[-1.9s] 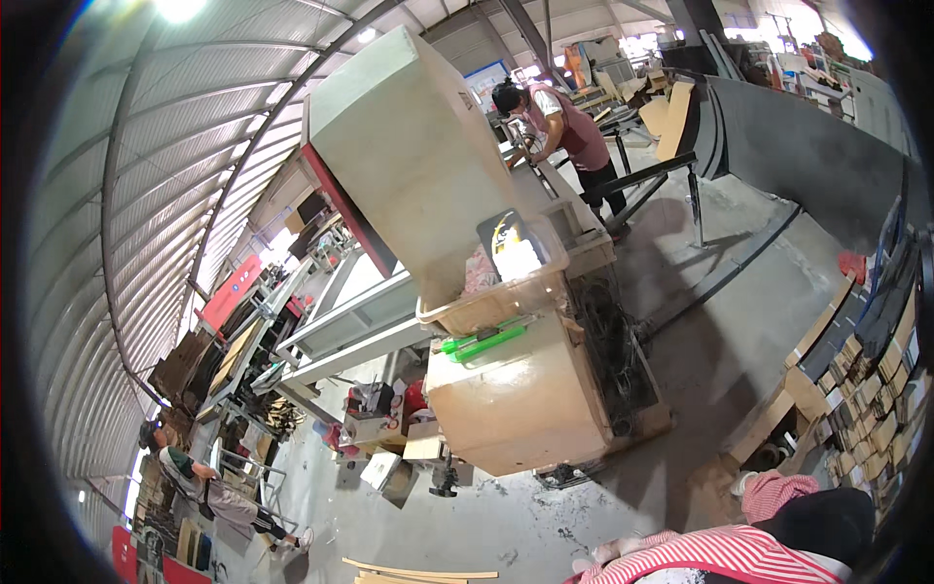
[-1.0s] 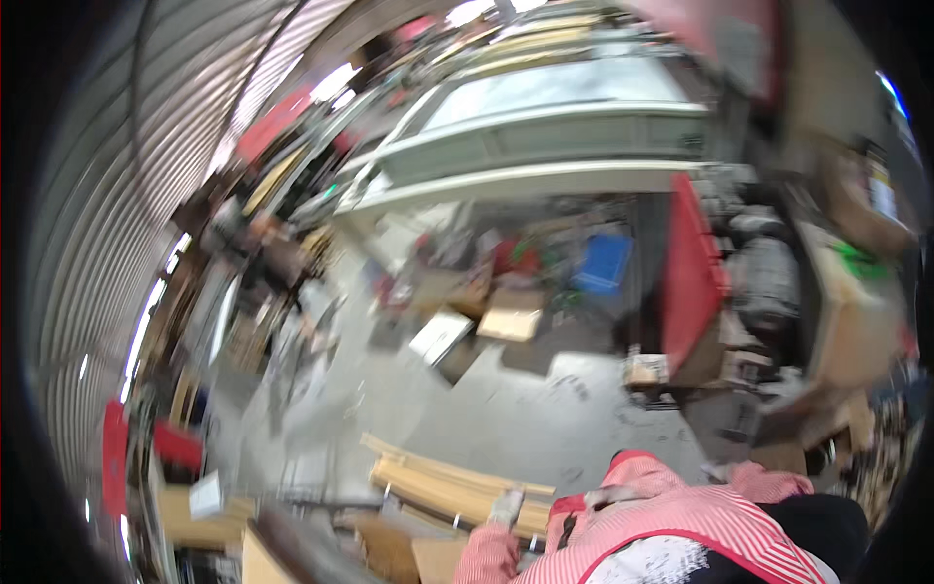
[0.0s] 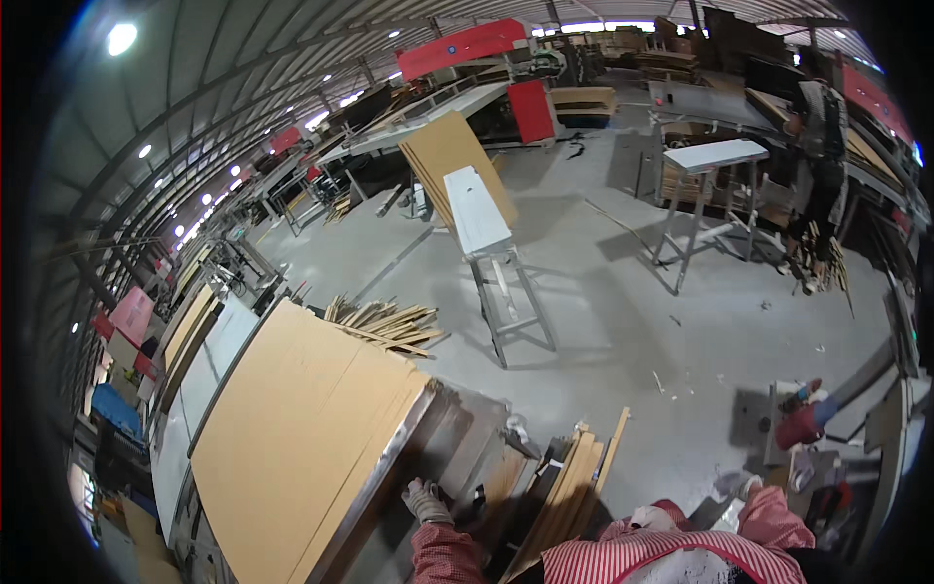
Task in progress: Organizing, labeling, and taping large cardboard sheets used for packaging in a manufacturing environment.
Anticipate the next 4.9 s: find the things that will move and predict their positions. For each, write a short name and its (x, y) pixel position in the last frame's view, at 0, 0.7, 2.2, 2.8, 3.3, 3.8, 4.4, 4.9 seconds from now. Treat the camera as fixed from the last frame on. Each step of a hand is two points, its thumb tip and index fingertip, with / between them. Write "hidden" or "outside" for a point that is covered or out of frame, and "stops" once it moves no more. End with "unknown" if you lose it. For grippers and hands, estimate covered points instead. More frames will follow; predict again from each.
stack of paper labels: hidden hidden hidden hidden (419, 391) (419, 391) (427, 418) (405, 308)
left hand: (410, 478)/(413, 479) (438, 480)/(412, 502) (433, 457)/(453, 473) (468, 451)/(488, 468) (409, 314)/(398, 325) (441, 396)/(448, 395) (434, 430)/(441, 435) (435, 324)/(438, 331)
right hand: (717, 484)/(712, 483) (566, 246)/(565, 249) (283, 331)/(280, 323) (293, 321)/(287, 309) (492, 325)/(495, 325) (522, 330)/(514, 326) (506, 335)/(499, 333) (417, 305)/(418, 312)

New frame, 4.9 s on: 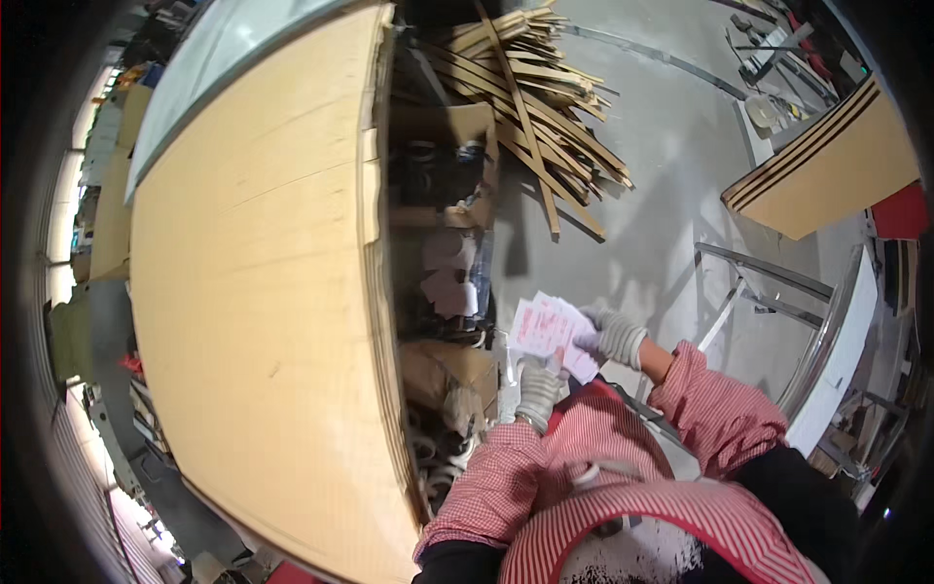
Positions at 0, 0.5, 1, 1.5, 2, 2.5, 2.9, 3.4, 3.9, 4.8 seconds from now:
stack of paper labels: (552, 333) (500, 490) (451, 565) (461, 558) (466, 560) (465, 540) (466, 527) (462, 526) (457, 482) (452, 353)
white label with red print: hidden hidden hidden hidden (412, 521) (348, 544) stops
white label with red print: hidden hidden hidden hidden hidden (440, 531) (423, 492) (337, 513) stops
white label with red print: hidden hidden hidden hidden hidden hidden hidden (433, 515) (322, 470) (313, 465)
left hand: (562, 354)/(556, 346) (475, 469)/(473, 459) (408, 558)/(363, 562) (367, 541)/(347, 535) (403, 503)/(396, 492) (418, 497)/(410, 483) (398, 466)/(395, 458) (419, 471)/(395, 452) (329, 408)/(296, 390) (390, 341)/(389, 336)
right hand: (574, 344)/(570, 313) (549, 435)/(547, 426) (485, 520)/(480, 501) (483, 519)/(477, 497) (482, 518)/(477, 497) (477, 499)/(474, 479) (474, 483)/(473, 461) (478, 482)/(474, 464) (485, 443)/(484, 425) (456, 323)/(463, 309)

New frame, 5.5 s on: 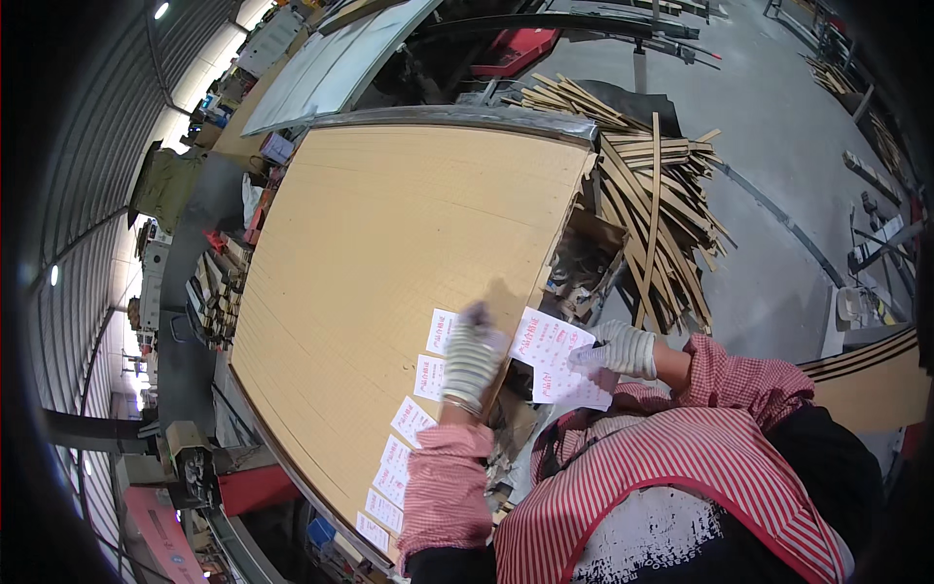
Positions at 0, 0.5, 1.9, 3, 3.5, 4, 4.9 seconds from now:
white-topped metal stool: (808, 503) (808, 503) (808, 503) (808, 503) (808, 503) (808, 503) (721, 541)
stack of paper labels: (562, 365) (582, 351) (580, 267) (619, 277) (646, 366) (552, 381) (547, 365)
white label with red print: (450, 333) (485, 278) stops
white label with red print: (547, 340) (496, 286) (505, 229) stops
white label with red print: hidden hidden (524, 207) (506, 216) stops
white label with red print: hidden hidden hidden (542, 179) (556, 156) stops
left hand: (497, 323)/(484, 308) (471, 283)/(472, 283) (496, 215)/(486, 211) (497, 154)/(479, 142) (609, 375)/(615, 370) (544, 385)/(548, 392) (579, 564)/(592, 546)
right hand: (574, 362)/(579, 356) (589, 343)/(589, 345) (593, 283)/(596, 290) (623, 291)/(622, 298) (650, 382)/(654, 371) (631, 490)/(645, 482) (740, 574)/(748, 560)

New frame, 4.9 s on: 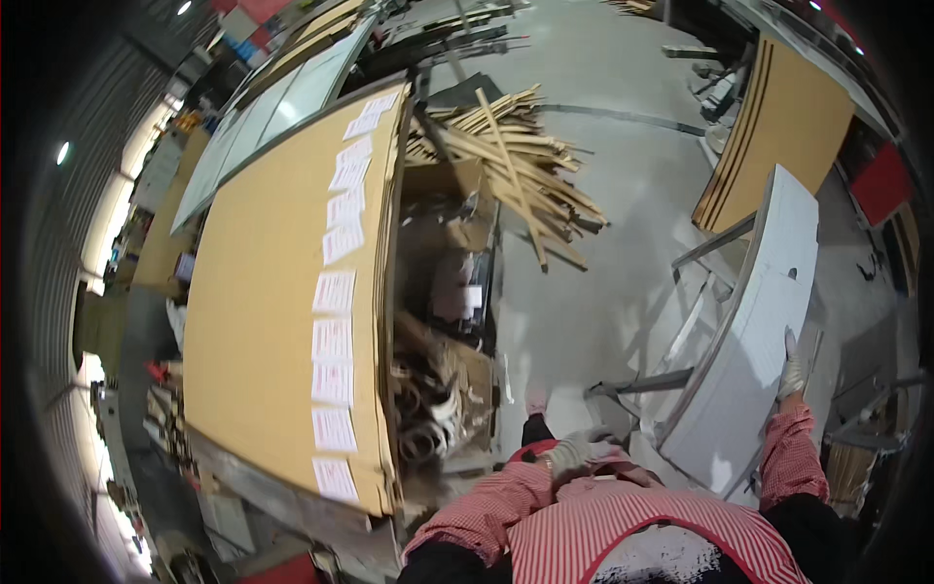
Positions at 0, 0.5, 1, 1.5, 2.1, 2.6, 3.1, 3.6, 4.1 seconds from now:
white-topped metal stool: (744, 336) (685, 508) (578, 544) (518, 499) (528, 524) stops
white tape roll: hidden hidden hidden hidden hidden hidden hidden (548, 529) (464, 550)
bundle of cardboard strips: (277, 464) (277, 464) (277, 464) (277, 464) (276, 458) (333, 473) (332, 460) stops
white label with red print: (336, 479) (336, 479) (336, 479) (336, 479) (339, 464) (436, 476) (427, 461) stops
left hand: (614, 447)/(615, 427) (535, 451)/(520, 441) (401, 490)/(362, 497) (331, 490)/(331, 490) (358, 450)/(348, 461) (439, 460)/(416, 476) (559, 548)/(541, 532) (533, 536)/(530, 529) (462, 570)/(435, 543)
right hand: (792, 331)/(788, 327) (693, 452)/(666, 451) (560, 459)/(566, 438) (538, 438)/(542, 403) (388, 449)/(395, 454) (473, 461)/(481, 438) (603, 528)/(583, 529) (563, 539)/(556, 536) (504, 571)/(468, 554)

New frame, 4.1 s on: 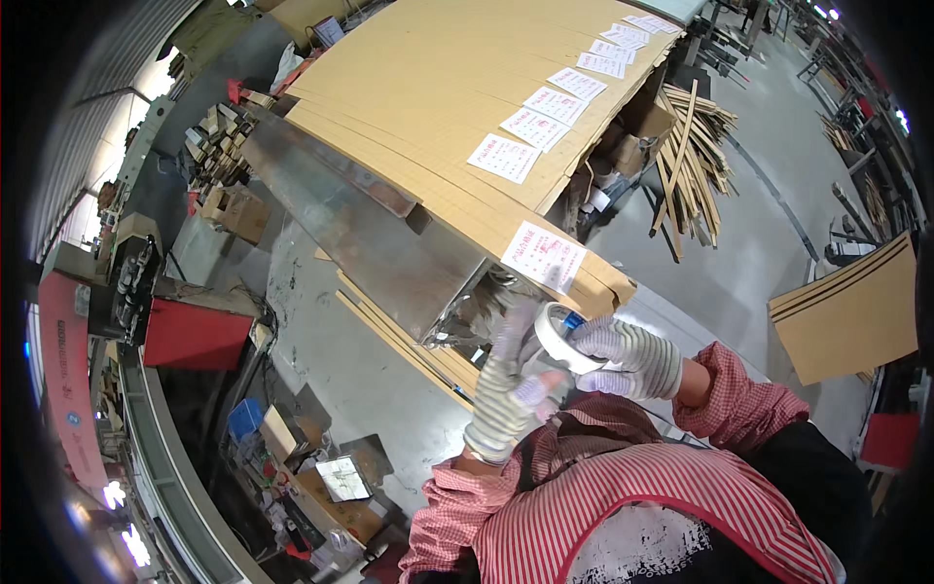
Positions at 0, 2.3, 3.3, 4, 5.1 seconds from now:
white tape roll: (566, 339) (641, 298) (537, 272) (601, 292) (564, 233)
bundle of cardboard strips: (438, 197) (490, 230) (503, 231) (544, 276) (609, 317)
left hand: (545, 362)/(528, 320) (603, 335)/(552, 311) (518, 276)/(522, 275) (567, 293)/(514, 264) (512, 301)/(528, 312)
right hand: (586, 388)/(567, 346) (619, 295)/(608, 272) (555, 303)/(551, 235) (587, 285)/(587, 276) (543, 247)/(532, 256)

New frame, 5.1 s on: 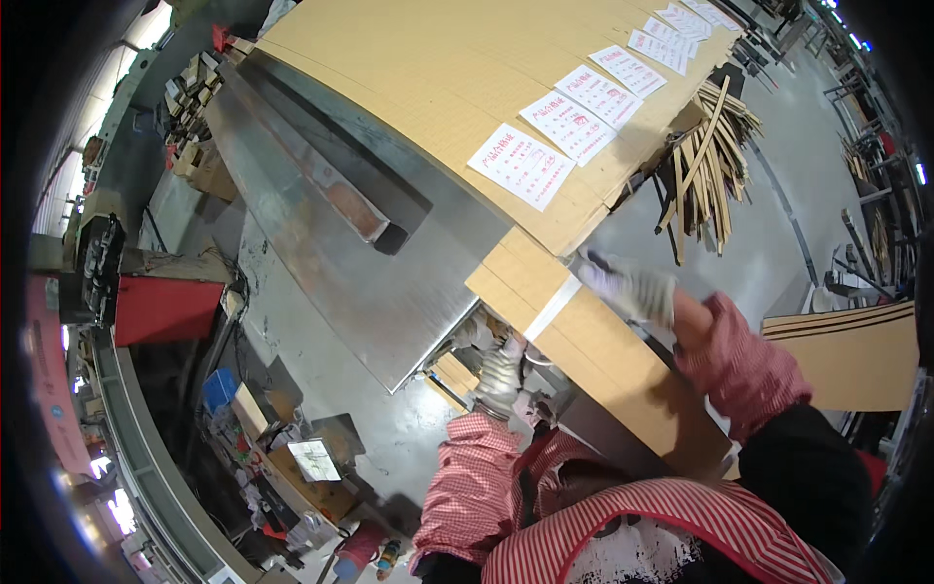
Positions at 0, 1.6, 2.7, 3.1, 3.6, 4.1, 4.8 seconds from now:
white tape roll: (591, 267) hidden hidden hidden (702, 311) (679, 280) (622, 241)
bundle of cardboard strips: (620, 365) (662, 416) (719, 577) (769, 353) (366, 209) (318, 155) (318, 155)
bundle of cardboard strips: (416, 109) (416, 109) (416, 109) (416, 109) (416, 109) (385, 71) (453, 101)
white label with red print: hidden hidden (641, 551) (582, 458) (488, 309) (363, 223) (363, 223)
white label with red print: (521, 165) (521, 165) (521, 165) (521, 165) (521, 165) (516, 167) (541, 201)
left hand: (513, 330)/(528, 340) (686, 473)/(719, 416) (586, 557)/(602, 521) (653, 512)/(690, 423) (527, 352)/(495, 304) (516, 202)/(441, 197) (526, 208)/(492, 211)
right hand: (564, 291)/(544, 283) (785, 516)/(792, 506) (700, 464)/(697, 433) (849, 478)/(861, 470) (662, 338)/(673, 315) (658, 295)/(664, 288) (604, 225)/(590, 234)

